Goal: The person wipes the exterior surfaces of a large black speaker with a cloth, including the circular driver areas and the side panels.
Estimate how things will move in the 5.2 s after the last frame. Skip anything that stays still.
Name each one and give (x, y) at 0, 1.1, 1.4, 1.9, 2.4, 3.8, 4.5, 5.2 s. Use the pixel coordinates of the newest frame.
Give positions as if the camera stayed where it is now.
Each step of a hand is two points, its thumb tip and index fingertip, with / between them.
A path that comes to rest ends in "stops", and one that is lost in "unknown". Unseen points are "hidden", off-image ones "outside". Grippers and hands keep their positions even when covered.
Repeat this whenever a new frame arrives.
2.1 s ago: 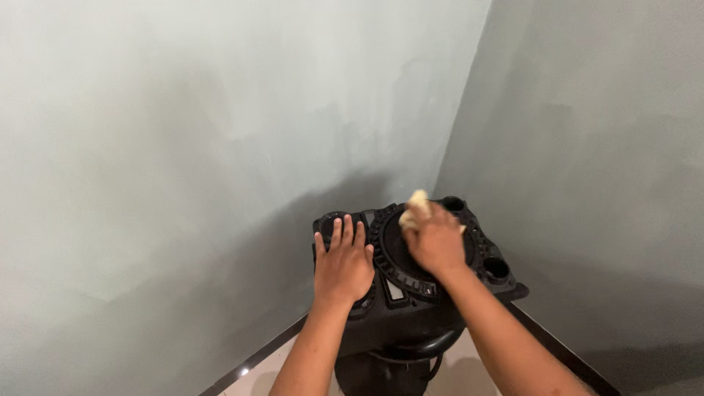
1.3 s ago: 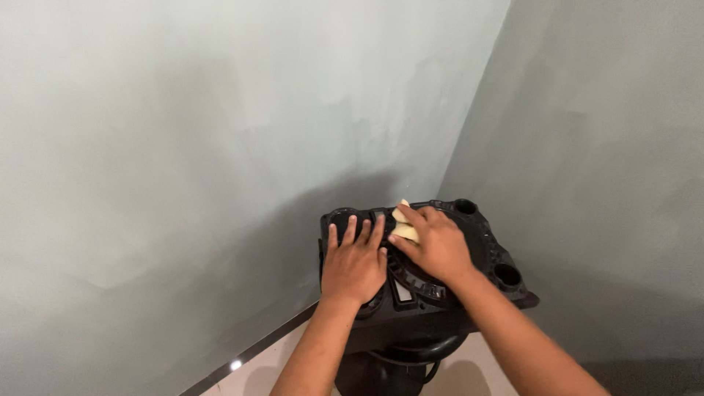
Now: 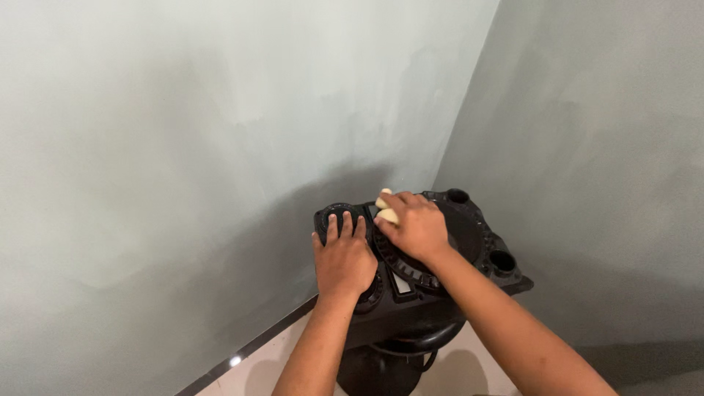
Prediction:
pale yellow cloth: (386, 210) (386, 216) (387, 216) (387, 215) (390, 212) (375, 231) (351, 203) (346, 211)
left hand: (363, 242)/(358, 219) (362, 241)/(357, 219) (363, 242)/(358, 219) (364, 241)/(358, 219) (363, 242)/(357, 218) (352, 247)/(327, 214) (357, 242)/(314, 207) (357, 245)/(313, 205)
right hand: (381, 222)/(386, 194) (380, 231)/(384, 198) (379, 231)/(385, 198) (381, 231)/(386, 198) (380, 231)/(393, 193) (373, 246)/(372, 223) (346, 218)/(353, 190) (349, 227)/(344, 197)

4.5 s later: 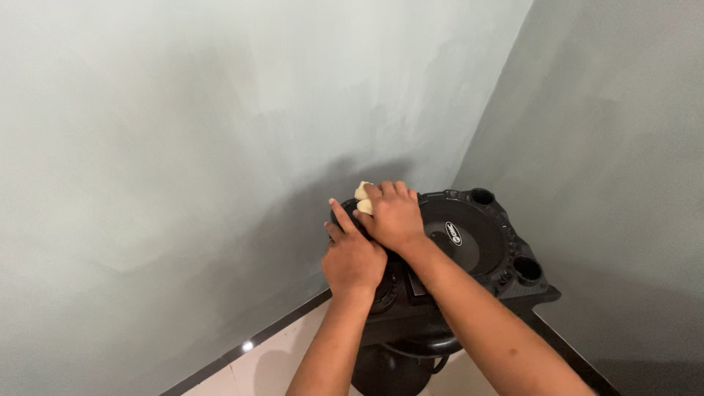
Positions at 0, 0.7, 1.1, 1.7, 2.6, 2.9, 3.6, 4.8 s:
pale yellow cloth: (365, 199) (360, 207) (381, 221) (385, 219) (352, 277) (356, 269) (373, 283) (345, 307)
left hand: (371, 239)/(328, 202) (370, 242)/(328, 200) (392, 251)/(368, 219) (393, 233)/(382, 210) (359, 293)/(352, 268) (362, 279)/(357, 262) (384, 314)/(376, 264) (347, 318)/(338, 296)
right hand: (359, 214)/(368, 186) (362, 223)/(359, 192) (395, 196)/(394, 170) (430, 200)/(454, 197) (432, 197)/(456, 199) stops

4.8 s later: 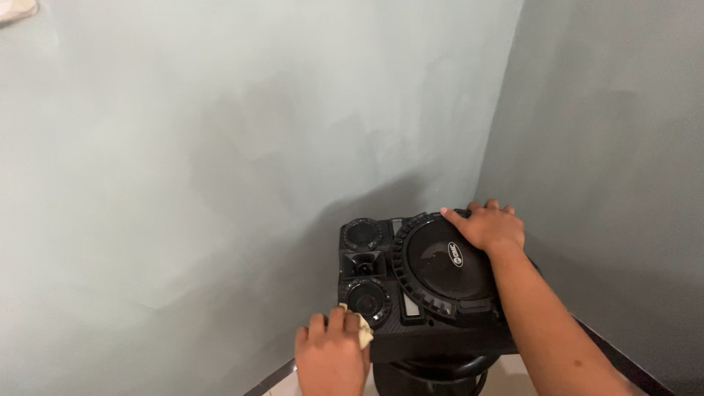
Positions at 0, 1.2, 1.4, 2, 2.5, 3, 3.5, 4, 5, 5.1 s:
pale yellow cloth: (360, 328) (377, 261) (378, 274) (367, 309) (348, 293) (349, 301) (341, 291) (382, 304) (506, 378) (497, 362)
large black speaker: (432, 284) (432, 284) (432, 284) (432, 284) (432, 284) (432, 284) (432, 284) (432, 284) (461, 295) (458, 291)
left hand: (363, 338)/(353, 317) (401, 286)/(378, 253) (395, 336)/(379, 256) (378, 331)/(373, 303) (367, 335)/(351, 279) (376, 334)/(345, 291) (365, 301)/(339, 278) (398, 331)/(389, 303) outside/(507, 378) (508, 379)/(494, 352)
right hand: (443, 210)/(470, 211) (443, 211)/(472, 210) (443, 211)/(472, 209) (444, 212)/(471, 212) (446, 210)/(472, 211) (446, 212)/(471, 212) (446, 212)/(470, 213) (445, 214)/(470, 213) (422, 232)/(439, 210) (414, 238)/(428, 209)

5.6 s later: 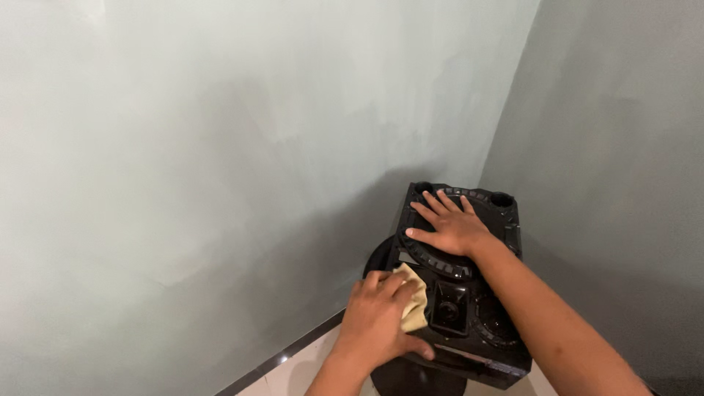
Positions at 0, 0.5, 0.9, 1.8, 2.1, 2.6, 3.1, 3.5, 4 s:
pale yellow cloth: (410, 298) (398, 304) (394, 312) (413, 306) (410, 299) (398, 312) (385, 299) (414, 312) (413, 297)
left hand: (428, 356)/(414, 288) (411, 338)/(401, 296) (389, 325)/(389, 303) (396, 325)/(409, 299) (388, 316)/(403, 283) (382, 324)/(396, 303) (390, 333)/(374, 290) (395, 325)/(404, 303) (406, 342)/(420, 274)
right hand: (408, 234)/(415, 203) (400, 226)/(415, 202) stops

